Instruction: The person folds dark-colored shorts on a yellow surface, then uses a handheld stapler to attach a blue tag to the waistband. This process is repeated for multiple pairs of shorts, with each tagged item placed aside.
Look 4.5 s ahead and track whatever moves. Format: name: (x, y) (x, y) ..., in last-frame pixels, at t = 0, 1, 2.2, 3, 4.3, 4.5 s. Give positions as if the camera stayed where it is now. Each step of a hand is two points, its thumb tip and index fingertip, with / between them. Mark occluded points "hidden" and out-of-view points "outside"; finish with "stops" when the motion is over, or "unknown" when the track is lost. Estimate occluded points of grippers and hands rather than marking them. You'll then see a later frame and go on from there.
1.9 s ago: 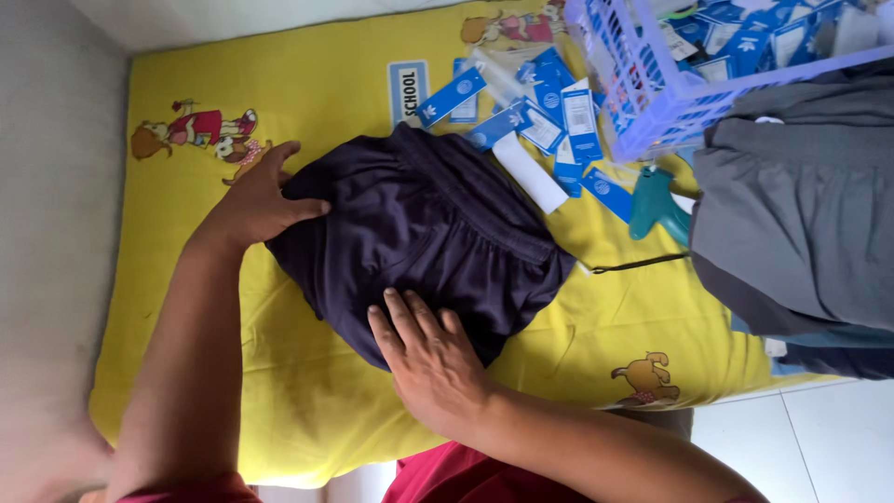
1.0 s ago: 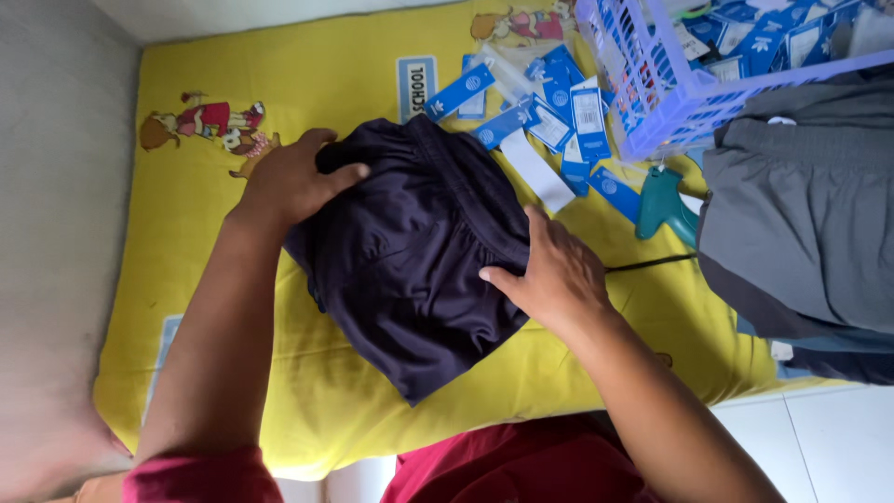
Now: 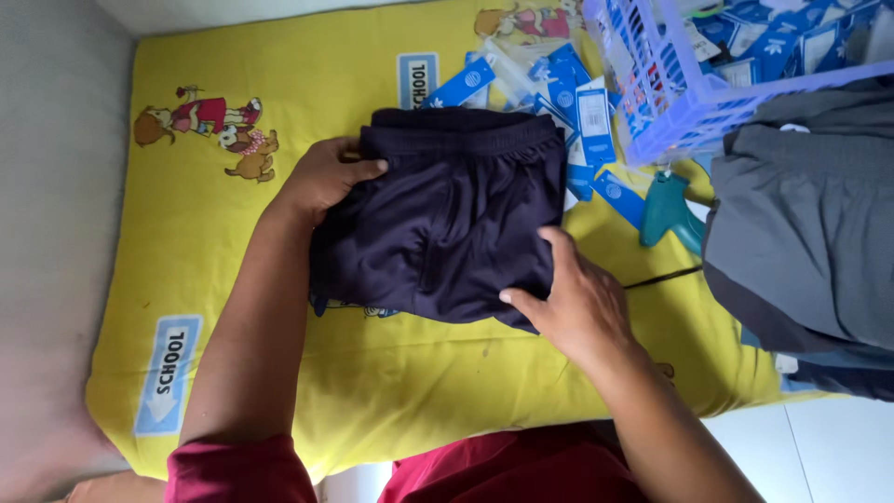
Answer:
dark purple shorts: (440, 221) (469, 223) (465, 220) (474, 221) (471, 216) (466, 213)
blue tag with barcode label: (595, 122) (595, 122) (592, 113) (599, 136) (549, 164) (514, 212)
long gray-white tag: hidden hidden hidden (573, 142) (593, 98) (593, 98)
left hand: (401, 166)/(384, 151) (474, 232)/(456, 169) (474, 222)/(477, 208) (482, 223)/(482, 208) (478, 209)/(478, 201) (464, 205)/(469, 195)
right hand: (510, 291)/(545, 228) (475, 200)/(483, 145) (579, 161)/(589, 109) (615, 123)/(620, 115) (581, 132)/(586, 123) (515, 172)/(512, 176)

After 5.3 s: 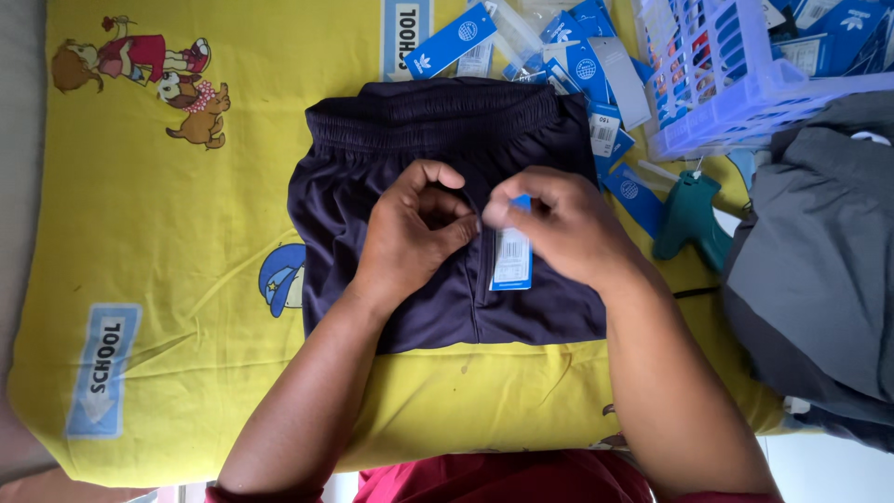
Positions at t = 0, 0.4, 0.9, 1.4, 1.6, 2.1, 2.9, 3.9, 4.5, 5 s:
blue tag with barcode label: (513, 247) (530, 254) (530, 256) (534, 263) (533, 250) (530, 267) (539, 255) (542, 230) (500, 250) (504, 250)
left hand: (480, 225)/(462, 187) (471, 224)/(469, 203) (473, 238)/(480, 222) (475, 228)/(499, 214) (484, 218)/(501, 185) (467, 225)/(476, 202) (475, 225)/(477, 191) (475, 216)/(464, 178) (463, 218)/(451, 158) (467, 231)/(447, 148)
right hand: (495, 212)/(491, 210) (508, 211)/(496, 219) (512, 210)/(501, 216) (502, 217)/(498, 224) (505, 207)/(502, 215) (496, 235)/(505, 229) (502, 223)/(512, 219) (531, 206)/(529, 160) (473, 225)/(473, 197) (517, 189)/(508, 173)

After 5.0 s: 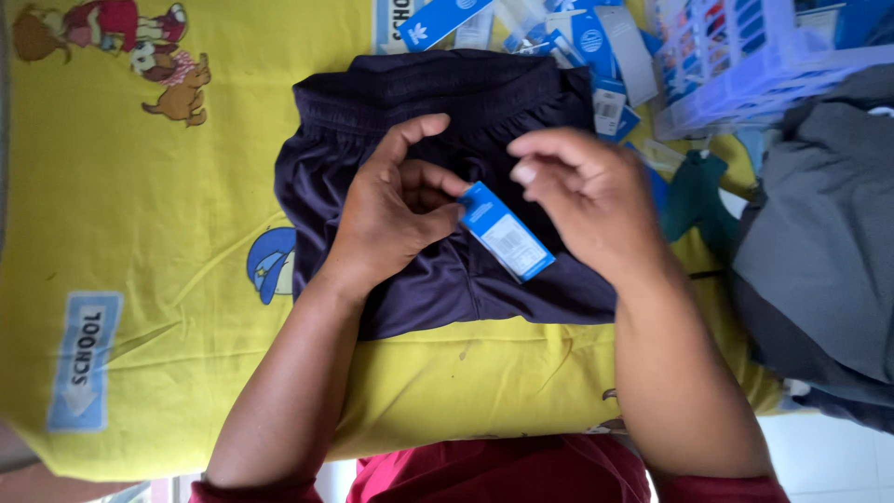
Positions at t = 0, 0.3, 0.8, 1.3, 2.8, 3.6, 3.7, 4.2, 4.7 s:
dark purple shorts: (444, 196) (451, 195) (444, 194) (432, 193) stops
blue tag with barcode label: (506, 232) (500, 229) (501, 222) (481, 214) (476, 203) (495, 193) (494, 199) (499, 219) (500, 230)
green tagging gun: (696, 197) (696, 197) (681, 193) (519, 237) (501, 248) (521, 244) (526, 249) (540, 252) (541, 255)
left hand: (467, 213)/(445, 124) (459, 207)/(444, 129) (458, 201)/(443, 123) (453, 203)/(440, 115) (451, 215)/(423, 92) (456, 184)/(378, 83) (465, 195)/(399, 89) (479, 216)/(432, 95) (486, 228)/(440, 102)
right hand: (521, 168)/(511, 150) (738, 203)/(721, 146) (685, 227)/(717, 170) (525, 235)/(508, 178) (506, 237)/(503, 201) (512, 215)/(518, 205) (501, 217)/(515, 215) (493, 222)/(511, 221) (507, 228)/(512, 223)

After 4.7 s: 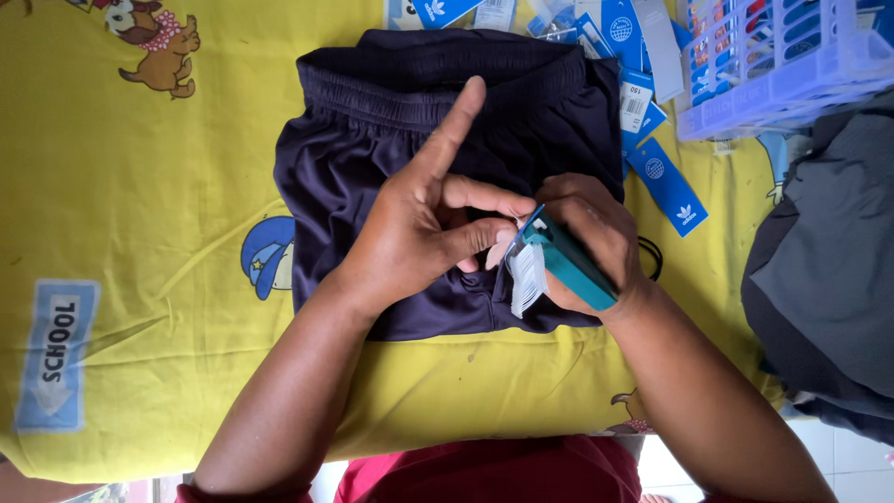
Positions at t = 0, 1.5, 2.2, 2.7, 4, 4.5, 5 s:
dark purple shorts: (450, 184) (469, 192) (463, 193) (451, 189) outside outside outside
blue tag with barcode label: (524, 232) (512, 212) (511, 205) (511, 208) (182, 34) (201, 27) outside
green tagging gun: (568, 261) (692, 163) (693, 188) stops
left hand: (514, 232)/(468, 88) (374, 127)/(335, 72) (380, 149)/(356, 118) (353, 149)/(306, 87) outside outside outside
right hand: (531, 230)/(536, 224) (668, 201)/(746, 129) (568, 141)/(619, 86) (579, 124)/(592, 87) outside outside outside

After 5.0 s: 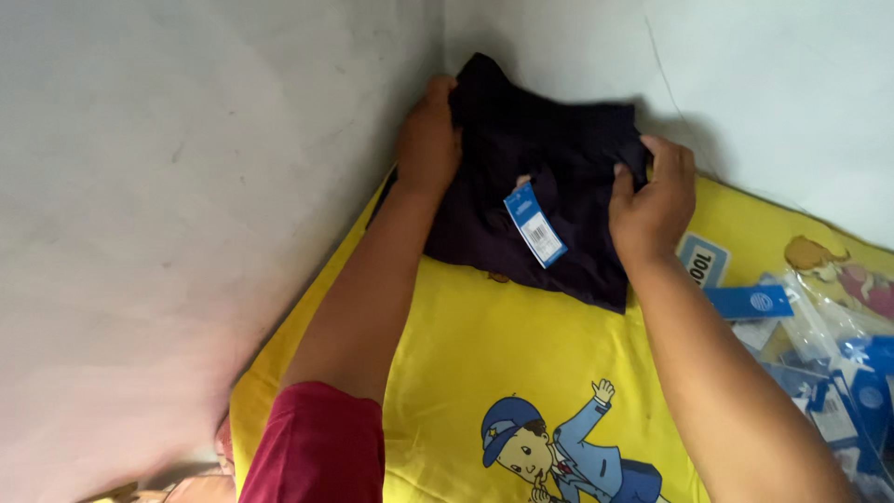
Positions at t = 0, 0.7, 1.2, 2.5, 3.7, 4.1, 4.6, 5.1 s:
dark purple shorts: (538, 189) (510, 192) (508, 181) (504, 181) (479, 152) stops
blue tag with white logos: (747, 302) (747, 302) (747, 302) (747, 302) (745, 345) (740, 358) (849, 437) (832, 439)
left hand: (455, 120)/(449, 83) (509, 169)/(494, 125) (461, 249)/(483, 178) (515, 200)/(483, 153) (683, 408)/(685, 337) (703, 420)/(706, 351) outside/(801, 448) outside
right hand: (623, 162)/(646, 137) (549, 195)/(582, 154) (521, 296)/(543, 200) (535, 249)/(568, 199) (694, 384)/(725, 337) (700, 403)/(729, 354) outside/(834, 493) outside

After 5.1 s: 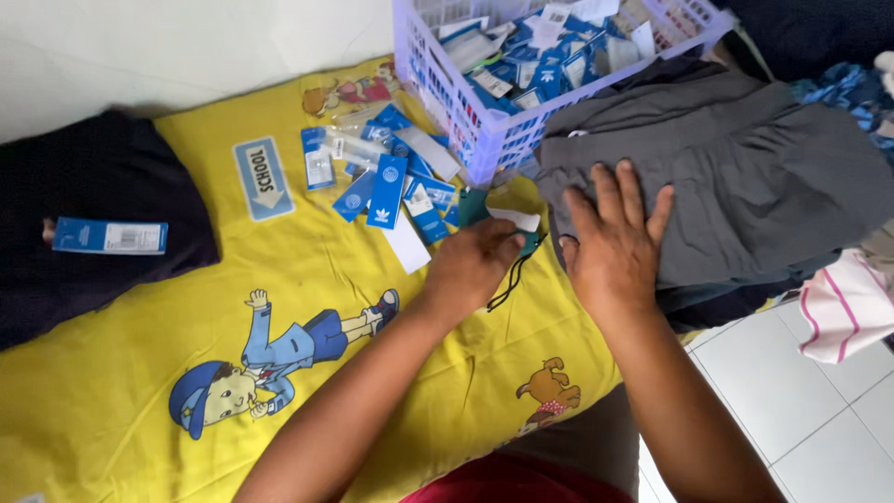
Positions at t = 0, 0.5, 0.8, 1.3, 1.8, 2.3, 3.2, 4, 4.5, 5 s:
gray shorts: (705, 175) (709, 174) (715, 186) (709, 180) (714, 171) (714, 172) (639, 180) (610, 205) (475, 267) (421, 275)
left hand: (522, 237)/(516, 228) (543, 183)/(567, 209) (556, 188)/(564, 218) (546, 197)/(535, 209) (609, 244)/(639, 267) (567, 186)/(618, 192) (549, 205)/(572, 153) (527, 237)/(544, 173) (400, 313)/(407, 250) (352, 328)/(348, 262)
right hand: (569, 243)/(574, 191) (608, 204)/(597, 185) (616, 211)/(621, 163) (630, 267)/(635, 233) (704, 199)/(678, 201) (730, 189)/(700, 234) (730, 139)/(745, 99) (705, 158)/(717, 134) (552, 234)/(555, 194) (510, 237)/(510, 196)

